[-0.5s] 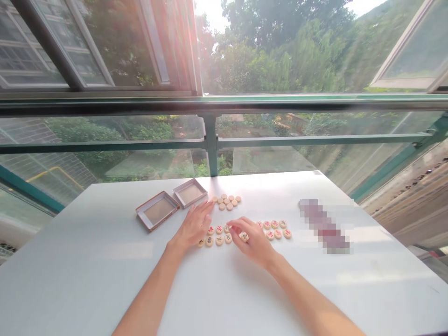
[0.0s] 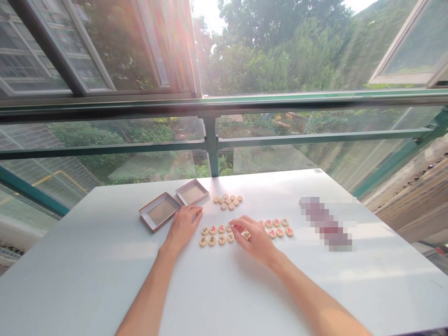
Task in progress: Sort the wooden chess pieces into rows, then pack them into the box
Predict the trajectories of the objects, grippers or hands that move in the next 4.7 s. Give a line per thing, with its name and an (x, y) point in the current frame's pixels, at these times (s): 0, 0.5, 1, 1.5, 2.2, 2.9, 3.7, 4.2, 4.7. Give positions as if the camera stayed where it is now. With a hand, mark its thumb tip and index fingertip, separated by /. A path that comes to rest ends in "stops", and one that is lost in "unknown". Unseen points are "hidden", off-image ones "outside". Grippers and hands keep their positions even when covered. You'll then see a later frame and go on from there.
round wooden chess piece, dark character: (200, 210) (225, 222) (228, 227) (228, 228) (229, 226) stops
left hand: (200, 214)/(204, 211) (228, 225)/(227, 218) (233, 231)/(230, 228) (231, 227)/(227, 226) (229, 224)/(229, 225) (227, 223)/(225, 224) (227, 224)/(229, 223) (228, 226)/(231, 221) (229, 228)/(232, 223)

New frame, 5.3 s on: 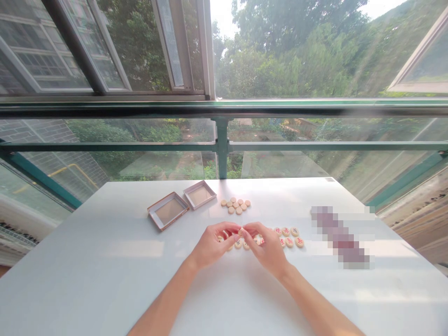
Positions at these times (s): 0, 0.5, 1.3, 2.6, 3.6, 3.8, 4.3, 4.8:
round wooden chess piece, dark character: (240, 231) (240, 232) (236, 231) (204, 228) (205, 235) stops
round wooden chess piece, dark character: (239, 211) (239, 211) (239, 211) (239, 211) (239, 211) (237, 212) (237, 212) (238, 257)
left hand: (240, 234)/(243, 231) (238, 234)/(241, 229) (238, 232)/(236, 231) (208, 225)/(208, 224) (208, 227)/(206, 228) (207, 231)/(207, 228) (203, 216)/(203, 219) (230, 254)/(233, 253)
right hand: (244, 232)/(243, 232) (245, 236)/(241, 230) (241, 239)/(237, 232) (246, 232)/(239, 225) (247, 218)/(240, 212) (241, 217)/(233, 213) (238, 214)/(237, 214) (244, 262)/(243, 255)

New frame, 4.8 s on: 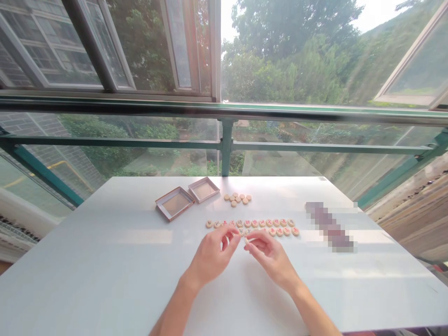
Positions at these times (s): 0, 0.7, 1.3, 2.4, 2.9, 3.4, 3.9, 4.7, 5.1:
round wooden chess piece, dark character: (244, 239) (240, 266) (241, 267) (242, 268) (241, 268) (241, 270) stops
left hand: (238, 236)/(239, 236) (241, 270)/(240, 271) (242, 273)/(241, 263) (242, 274)/(243, 263) (241, 271)/(241, 266) (238, 269)/(240, 265) (239, 269)/(239, 269) stops
right hand: (249, 243)/(248, 238) (248, 270)/(241, 264) (247, 273)/(241, 262) (249, 268)/(244, 266) (245, 274)/(241, 269) (243, 277)/(240, 267) stops

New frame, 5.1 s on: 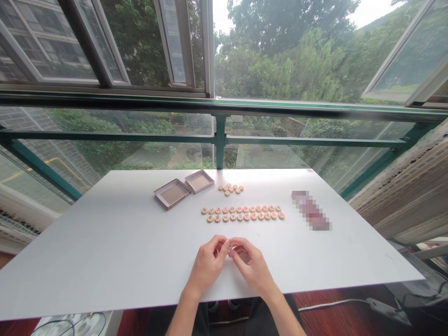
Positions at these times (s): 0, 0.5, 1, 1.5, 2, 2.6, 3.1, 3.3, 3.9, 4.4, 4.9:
round wooden chess piece, dark character: (230, 245) (228, 243) (228, 243) (228, 242) (230, 245) (230, 244) (230, 242) (218, 234) (202, 218) stops
left hand: (229, 243)/(231, 246) (230, 245)/(231, 242) (229, 243)/(231, 243) (230, 245)/(231, 242) (229, 243)/(233, 242) (230, 244)/(232, 243) (230, 243)/(233, 243) (217, 232)/(218, 232) (202, 213)/(202, 215) (200, 213)/(199, 214) (200, 214)/(199, 213)
right hand: (233, 251)/(228, 243) (233, 250)/(229, 242) (233, 250)/(228, 242) (233, 250)/(228, 242) (233, 249)/(228, 242) (233, 250)/(228, 243) (234, 248)/(229, 241) (234, 249)/(231, 239) (234, 249)/(230, 243) (234, 248)/(230, 244) (238, 192)/(233, 190)

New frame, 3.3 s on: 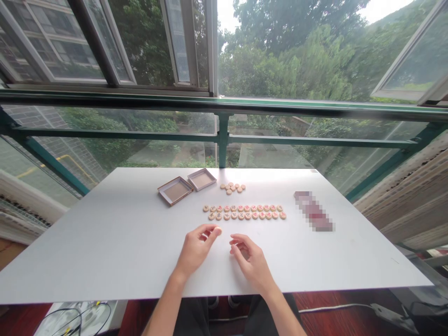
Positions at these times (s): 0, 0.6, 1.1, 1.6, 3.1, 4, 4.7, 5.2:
round wooden chess piece, dark character: (219, 231) (204, 215) stops
round wooden chess piece, red character: (243, 187) (243, 187) (243, 187) (238, 186) (235, 241) (236, 246) stops
left hand: (219, 229)/(220, 229) (204, 211)/(205, 212) (202, 210)/(201, 211) (202, 211)/(201, 211) (238, 243)/(236, 245) (236, 244)/(238, 252) (238, 250)/(239, 256) (236, 244)/(238, 259)
right hand: (235, 246)/(232, 237) (235, 247)/(231, 240) (235, 246)/(231, 242) (240, 191)/(235, 189) (243, 244)/(236, 239) (240, 251)/(235, 242) (243, 247)/(239, 246) (238, 253)/(236, 242)

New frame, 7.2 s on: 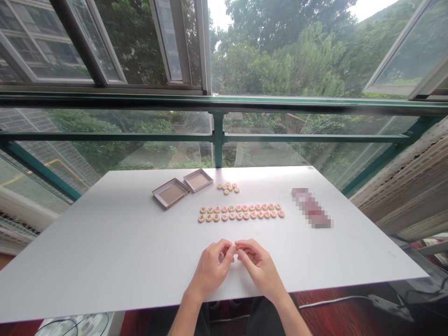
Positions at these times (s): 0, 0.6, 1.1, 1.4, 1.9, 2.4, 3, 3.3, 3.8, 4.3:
round wooden chess piece, red character: (235, 247) (235, 246) (226, 236) (194, 202) (195, 209) stops
round wooden chess piece: (237, 189) (237, 189) (237, 189) (237, 189) (237, 189) (237, 189) (236, 190) (235, 190) (237, 244) (236, 247)
left hand: (235, 248)/(237, 254) (235, 251)/(237, 254) (225, 236)/(226, 240) (194, 201)/(194, 207) (197, 207)/(190, 215) (194, 204)/(191, 213) (199, 206)/(193, 219) (204, 209)/(199, 222) (232, 239)/(232, 250) (236, 252)/(237, 259)
right hand: (240, 251)/(235, 246) (241, 251)/(236, 246) (241, 250)/(237, 243) (242, 249)/(237, 244) (241, 248)/(237, 246) (241, 245)/(237, 244) (235, 189)/(237, 188) (234, 190)/(234, 188) (239, 248)/(238, 242) (241, 250)/(237, 245)

